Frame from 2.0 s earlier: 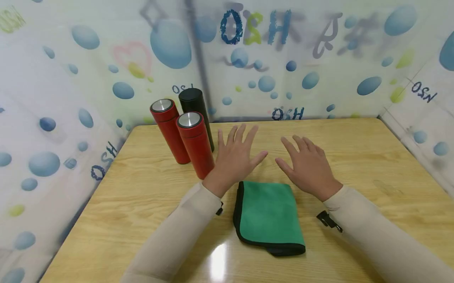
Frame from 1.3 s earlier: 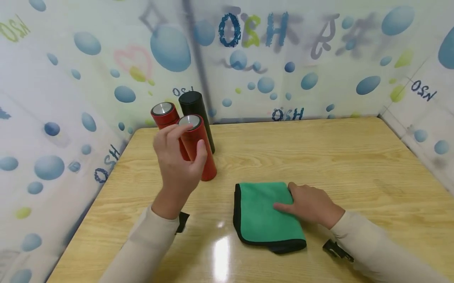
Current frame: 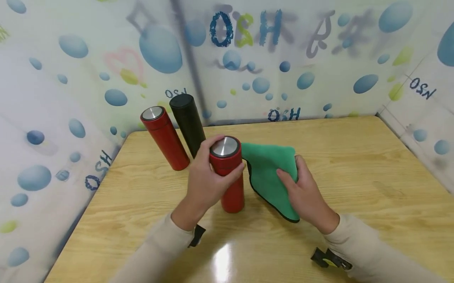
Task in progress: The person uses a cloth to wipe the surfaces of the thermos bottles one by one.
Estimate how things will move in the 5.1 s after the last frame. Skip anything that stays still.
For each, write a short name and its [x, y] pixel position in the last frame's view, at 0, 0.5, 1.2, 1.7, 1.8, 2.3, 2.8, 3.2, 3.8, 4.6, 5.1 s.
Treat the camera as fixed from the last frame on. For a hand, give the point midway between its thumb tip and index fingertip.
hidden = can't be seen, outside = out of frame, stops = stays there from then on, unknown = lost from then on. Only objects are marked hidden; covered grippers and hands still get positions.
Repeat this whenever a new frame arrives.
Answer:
red thermos with silver top: [230, 176] [249, 181] stops
green cloth with black trim: [272, 175] [278, 182] stops
left hand: [229, 149] [253, 162] [250, 165] stops
right hand: [276, 164] [271, 176] [268, 180] [269, 180] [268, 181] [270, 182] [269, 184] stops

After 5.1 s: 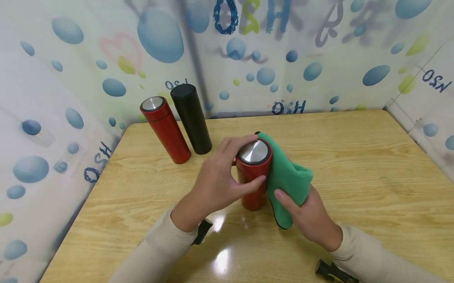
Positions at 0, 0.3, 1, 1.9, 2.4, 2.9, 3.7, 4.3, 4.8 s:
right hand: [273, 180] [272, 181] [276, 180] [280, 177] stops

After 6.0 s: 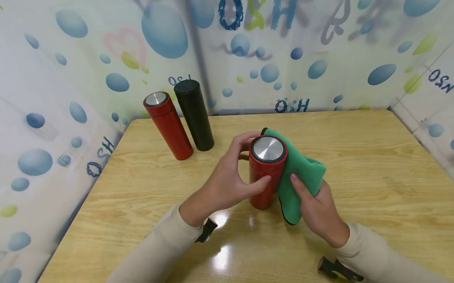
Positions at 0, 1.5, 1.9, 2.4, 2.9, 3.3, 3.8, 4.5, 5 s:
red thermos with silver top: [265, 173] [263, 174] [261, 175] [262, 176] [264, 175] [263, 174] [263, 175] [267, 180] [233, 174]
green cloth with black trim: [295, 174] [291, 180] [291, 181] [291, 182] [294, 175] [291, 182] [294, 175] [299, 174] [294, 170]
left hand: [261, 154] [259, 153] [265, 156] [263, 157] [260, 157] [262, 154] [261, 157] [274, 168] [259, 162]
right hand: [287, 170] [280, 173] [280, 173] [279, 175] [285, 170] [279, 172] [285, 171] [291, 172] [288, 173]

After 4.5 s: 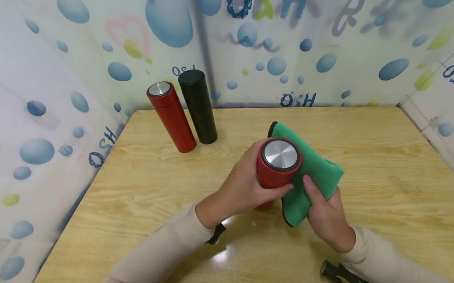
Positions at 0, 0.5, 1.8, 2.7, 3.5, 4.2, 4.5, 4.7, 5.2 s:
red thermos with silver top: [273, 176] [238, 169] [234, 176] [255, 171] [231, 166] [232, 169] [233, 165] [238, 161] [239, 136]
green cloth with black trim: [306, 171] [302, 167] [297, 172] [297, 182] [276, 197] [278, 196] [283, 187] [285, 185] [293, 184]
left hand: [281, 164] [265, 158] [263, 163] [273, 161] [224, 145] [226, 152] [233, 148] [237, 146] [239, 109]
right hand: [298, 169] [295, 169] [292, 164] [291, 173] [276, 175] [276, 177] [278, 176] [277, 179] [294, 172]

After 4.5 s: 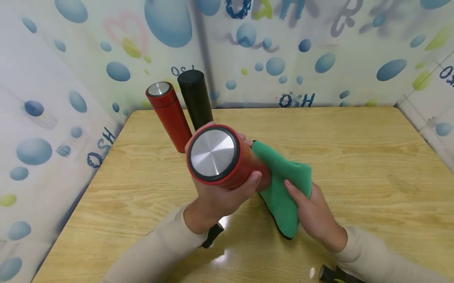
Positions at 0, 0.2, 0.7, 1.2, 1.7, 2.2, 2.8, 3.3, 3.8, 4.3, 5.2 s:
red thermos with silver top: [234, 164] [238, 160] [239, 135] [238, 122] [238, 119] [234, 114] stops
red thermos with silver top: [172, 118] [172, 118] [172, 118] [172, 118] [172, 118] [172, 118] [172, 118] [172, 118] [172, 118] [174, 120] [245, 167]
green cloth with black trim: [283, 186] [284, 184] [293, 183] [278, 198] [277, 197] [275, 197] [272, 198] [273, 198] [275, 196] [277, 192] [291, 177]
left hand: [233, 148] [238, 145] [239, 109] [238, 97] [238, 96] [234, 92] [230, 90] [220, 108] [155, 101] [162, 100] [243, 146]
right hand: [278, 176] [277, 179] [294, 171] [279, 181] [277, 180] [276, 180] [272, 182] [273, 181] [274, 179] [275, 176] [293, 169]

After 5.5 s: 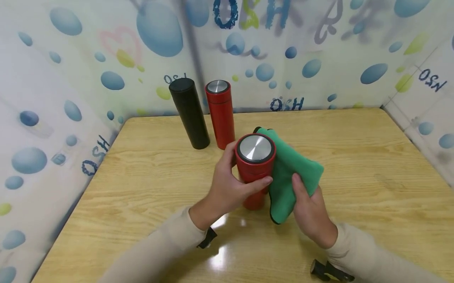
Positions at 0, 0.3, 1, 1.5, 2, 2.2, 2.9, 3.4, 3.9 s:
right hand: [285, 167] [277, 170] stops

